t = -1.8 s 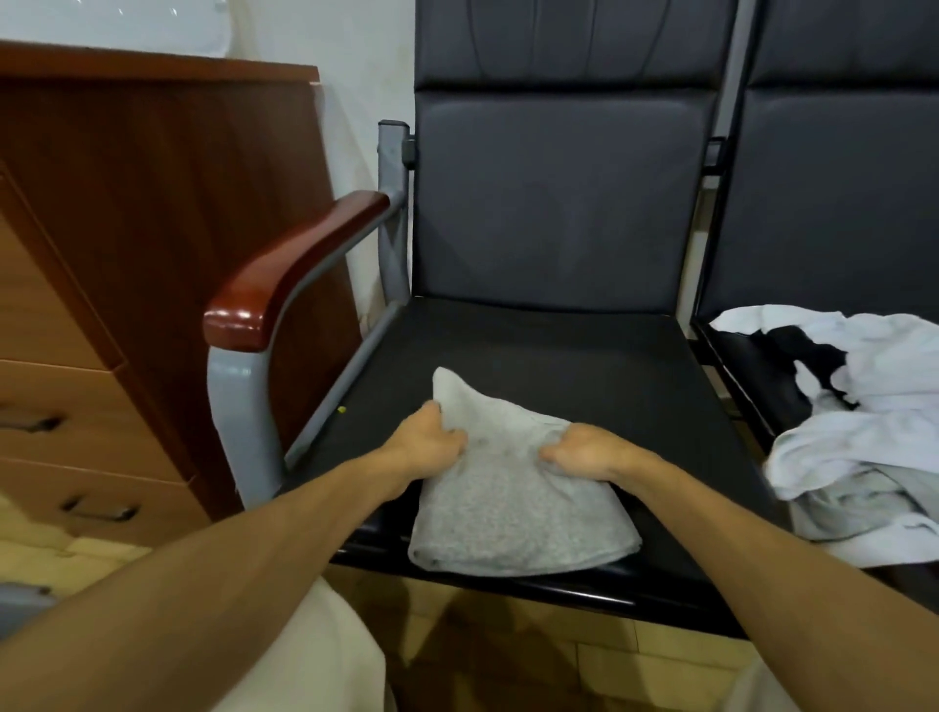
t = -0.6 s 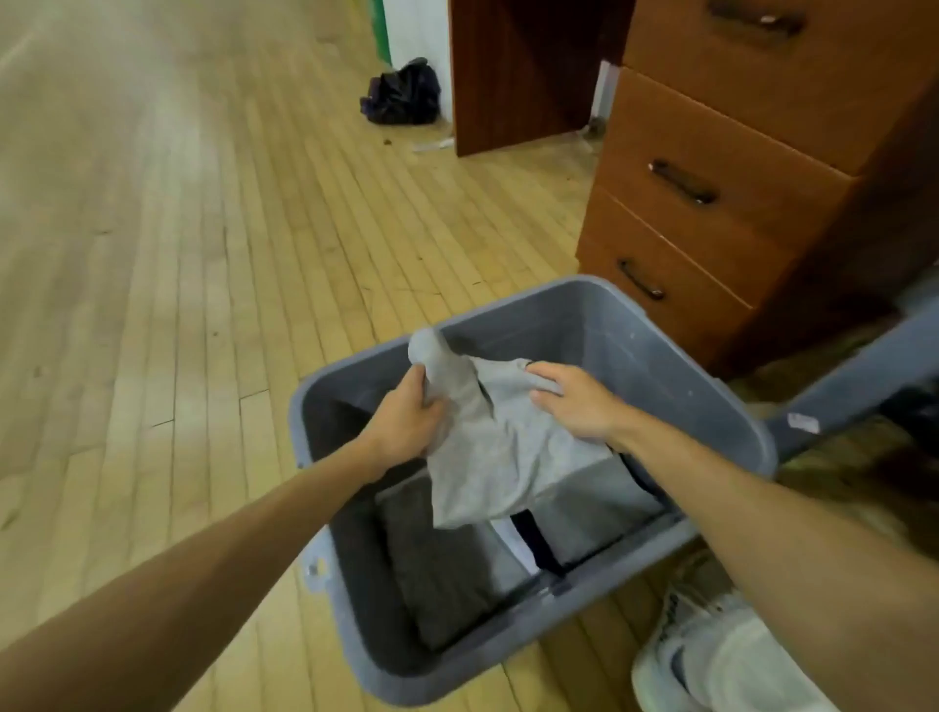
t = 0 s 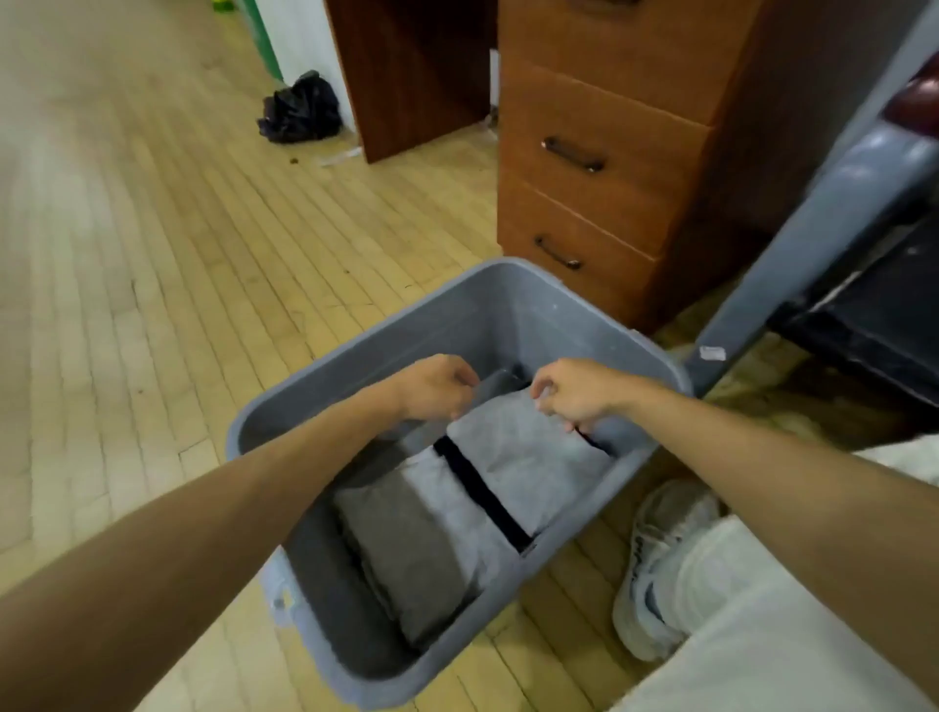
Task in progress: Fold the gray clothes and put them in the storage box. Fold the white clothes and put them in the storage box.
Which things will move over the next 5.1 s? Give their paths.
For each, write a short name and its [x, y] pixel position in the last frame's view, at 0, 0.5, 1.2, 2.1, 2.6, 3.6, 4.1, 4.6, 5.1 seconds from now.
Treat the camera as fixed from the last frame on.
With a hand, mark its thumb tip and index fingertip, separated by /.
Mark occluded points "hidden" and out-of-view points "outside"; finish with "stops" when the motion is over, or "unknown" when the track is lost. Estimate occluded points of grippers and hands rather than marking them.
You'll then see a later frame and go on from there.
left hand: [469, 397]/[475, 394] outside outside outside outside outside outside outside outside
right hand: [539, 399]/[532, 399] outside outside unknown

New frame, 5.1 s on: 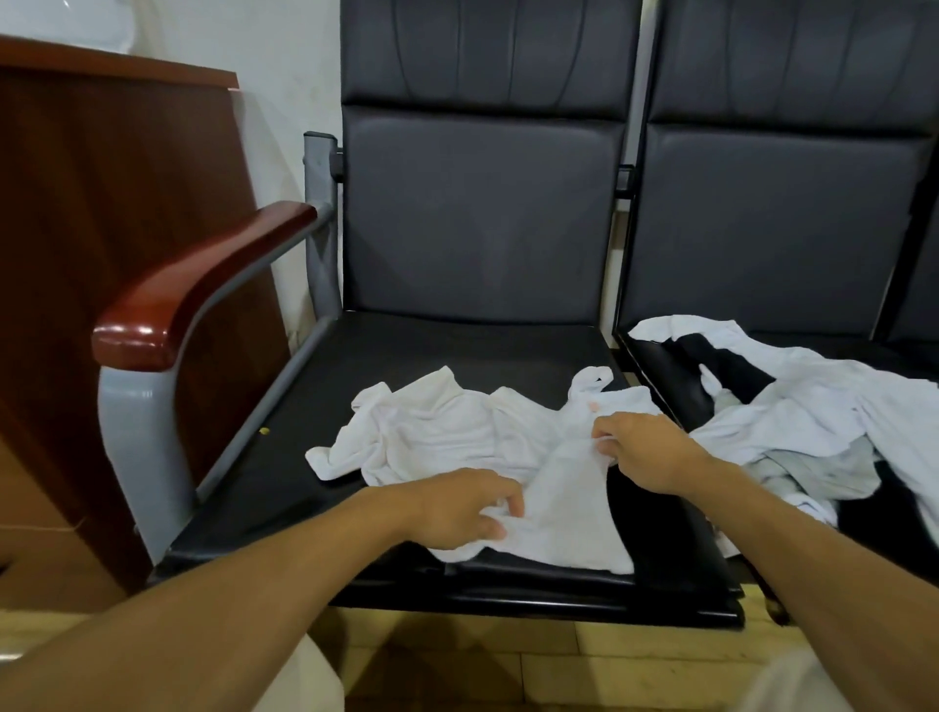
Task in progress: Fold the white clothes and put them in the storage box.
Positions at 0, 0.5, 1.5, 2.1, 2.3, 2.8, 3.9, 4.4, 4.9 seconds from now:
white tank top: [491, 455] [476, 429] [458, 482] [490, 490] [518, 515] [484, 538] [485, 495] [485, 496] [483, 487]
left hand: [509, 526]/[523, 515] [487, 476]/[494, 472] [360, 479]/[342, 500] [412, 443]/[409, 442] [425, 457]/[417, 453] [388, 475]/[365, 495] [382, 412]/[400, 420] [373, 463]/[387, 458] [363, 401]/[382, 409]
right hand: [600, 436]/[597, 444] [536, 492]/[547, 470] [554, 442]/[556, 448] [586, 495]/[634, 490] [606, 550]/[653, 570] [578, 495]/[609, 470] [566, 442]/[570, 445] [599, 486]/[571, 477] [574, 436]/[566, 445]

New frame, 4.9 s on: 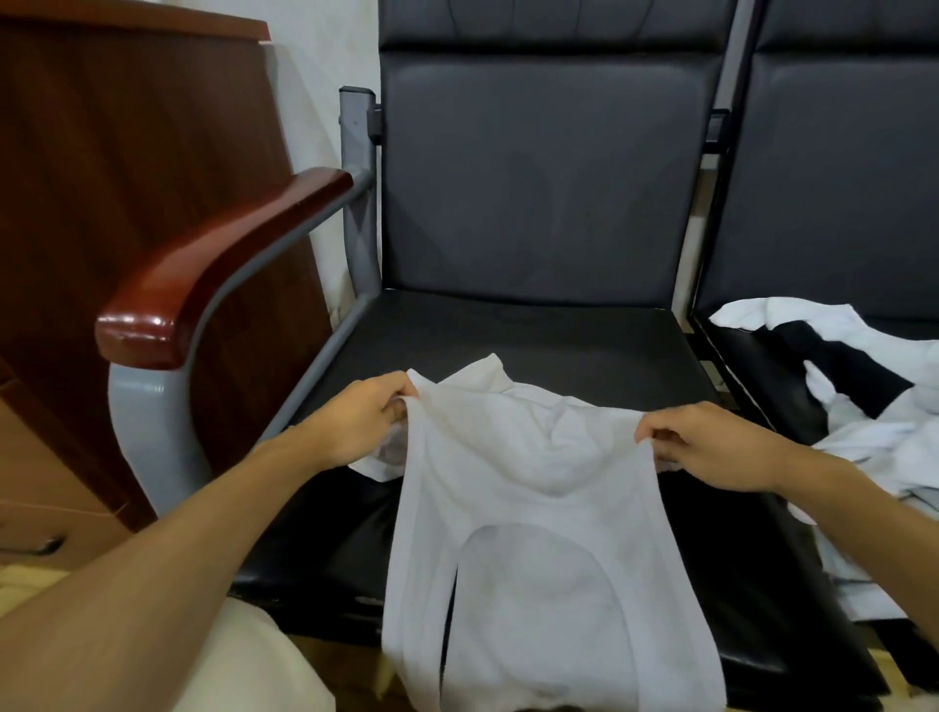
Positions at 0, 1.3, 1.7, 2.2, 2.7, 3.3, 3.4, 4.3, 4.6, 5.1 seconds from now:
white tank top: [536, 506] [621, 558] hidden [610, 641] [568, 602] [527, 481] [525, 463] [518, 464] [526, 484] [529, 463]
left hand: [399, 399]/[420, 409] [410, 212]/[445, 280] unknown
right hand: [647, 450]/[638, 461] [777, 298]/[775, 346] unknown

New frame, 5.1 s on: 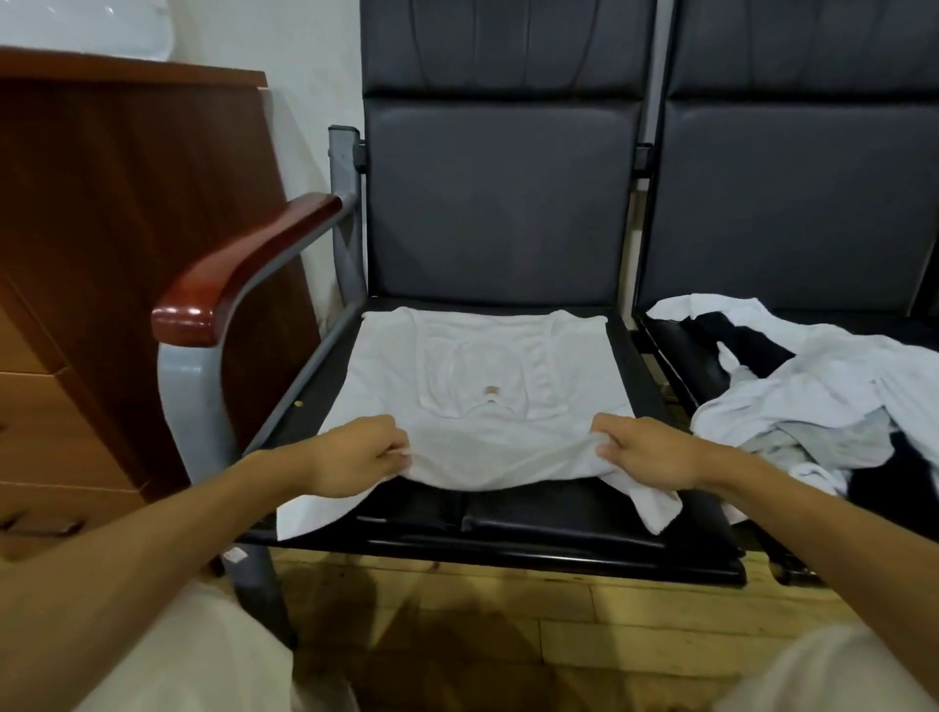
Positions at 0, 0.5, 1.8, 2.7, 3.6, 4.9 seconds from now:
white tank top: [487, 411] [483, 384] [486, 411] [481, 401] [470, 428] [585, 443]
left hand: [408, 455]/[391, 468] [365, 398]/[358, 403] [312, 320]/[322, 319] [371, 354]/[357, 313] [331, 409]/[316, 392] [633, 408]/[627, 397]
right hand: [597, 444]/[607, 454] [607, 389]/[617, 393] [652, 354]/[623, 362] [583, 366]/[563, 356] [547, 439]/[547, 450] [700, 392]/[689, 361]

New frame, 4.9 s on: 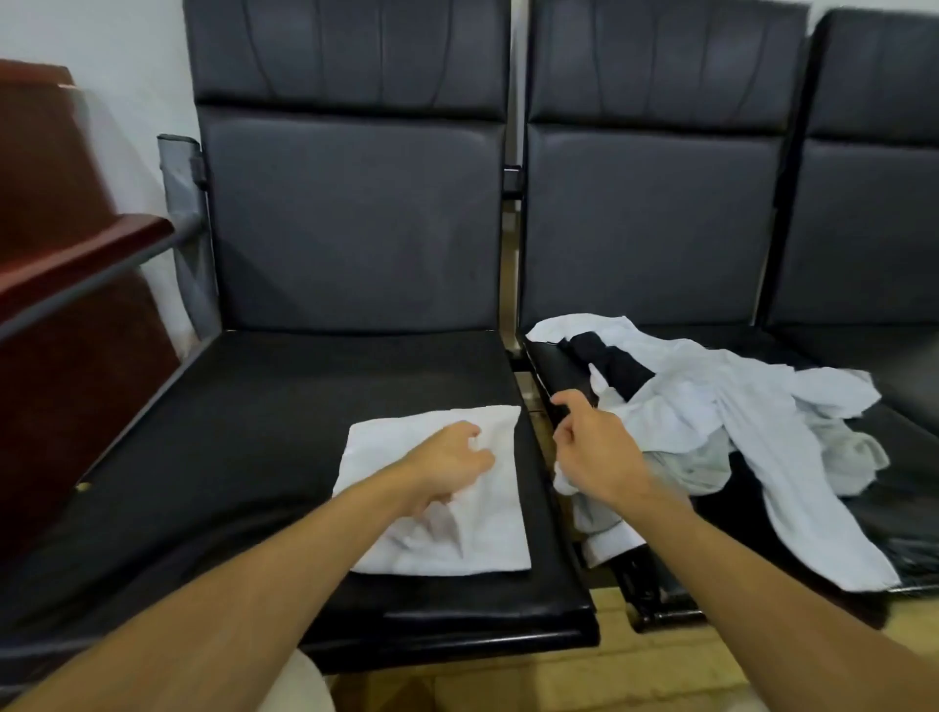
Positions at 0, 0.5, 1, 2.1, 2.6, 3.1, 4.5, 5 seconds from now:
white tank top: [440, 499] [442, 488] [334, 530] outside outside hidden hidden hidden
bluish-white garment: [675, 414] [675, 414] [675, 414] [675, 414] [675, 414] [675, 414] [675, 414] [637, 433]
left hand: [492, 453]/[491, 438] [402, 504]/[428, 485] [225, 493]/[236, 492] outside unknown
right hand: [560, 428]/[551, 393] [537, 433]/[530, 442] [423, 486]/[444, 504] [7, 441]/[8, 377] outside unknown

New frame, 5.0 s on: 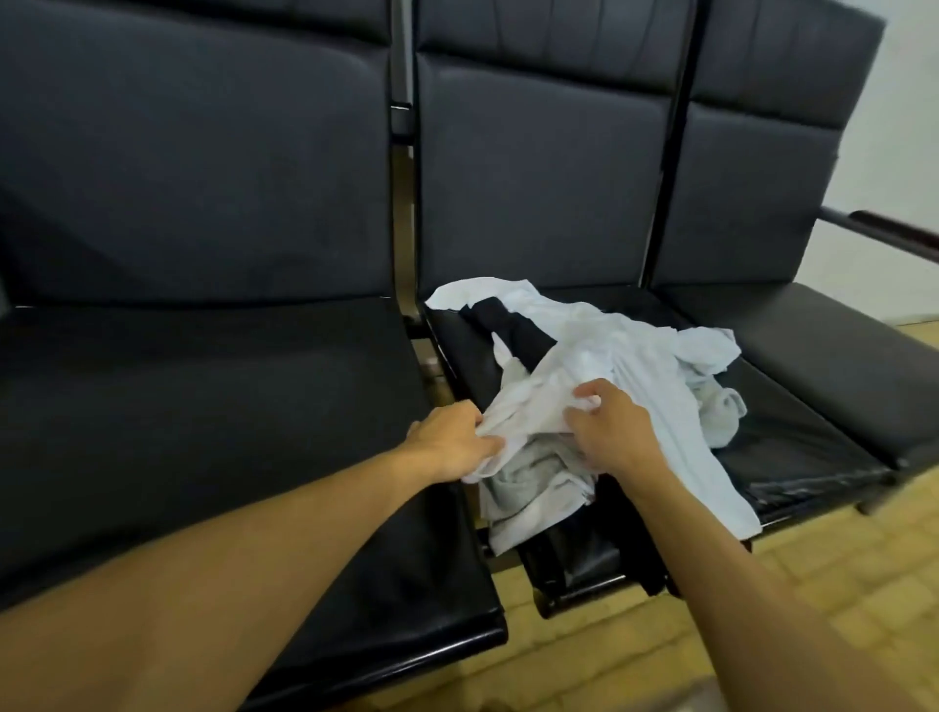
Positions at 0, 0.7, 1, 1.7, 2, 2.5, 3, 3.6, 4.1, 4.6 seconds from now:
white shirt: [660, 396] [660, 396] [660, 396] [612, 366] [607, 371] [588, 413] [93, 507] [228, 497] [179, 485] [137, 503]
bluish-white garment: [540, 399] [505, 401] [465, 378] [502, 419] [504, 401] stops
left hand: [498, 439]/[483, 437] [443, 409]/[451, 398] [395, 393]/[413, 386] [440, 422]/[459, 427] [481, 434]/[507, 438] [441, 424]/[463, 426] [62, 425]/[114, 417] [156, 564]/[173, 515] [74, 413]/[107, 428] outside/[47, 411]
right hand: [572, 407]/[574, 389] [578, 370]/[559, 381] [556, 329]/[535, 329] [602, 396]/[625, 372] [610, 389]/[617, 396] [620, 307]/[600, 319] [168, 326]/[182, 308] [262, 426]/[273, 378] [259, 430]/[269, 457] [268, 368]/[275, 411]

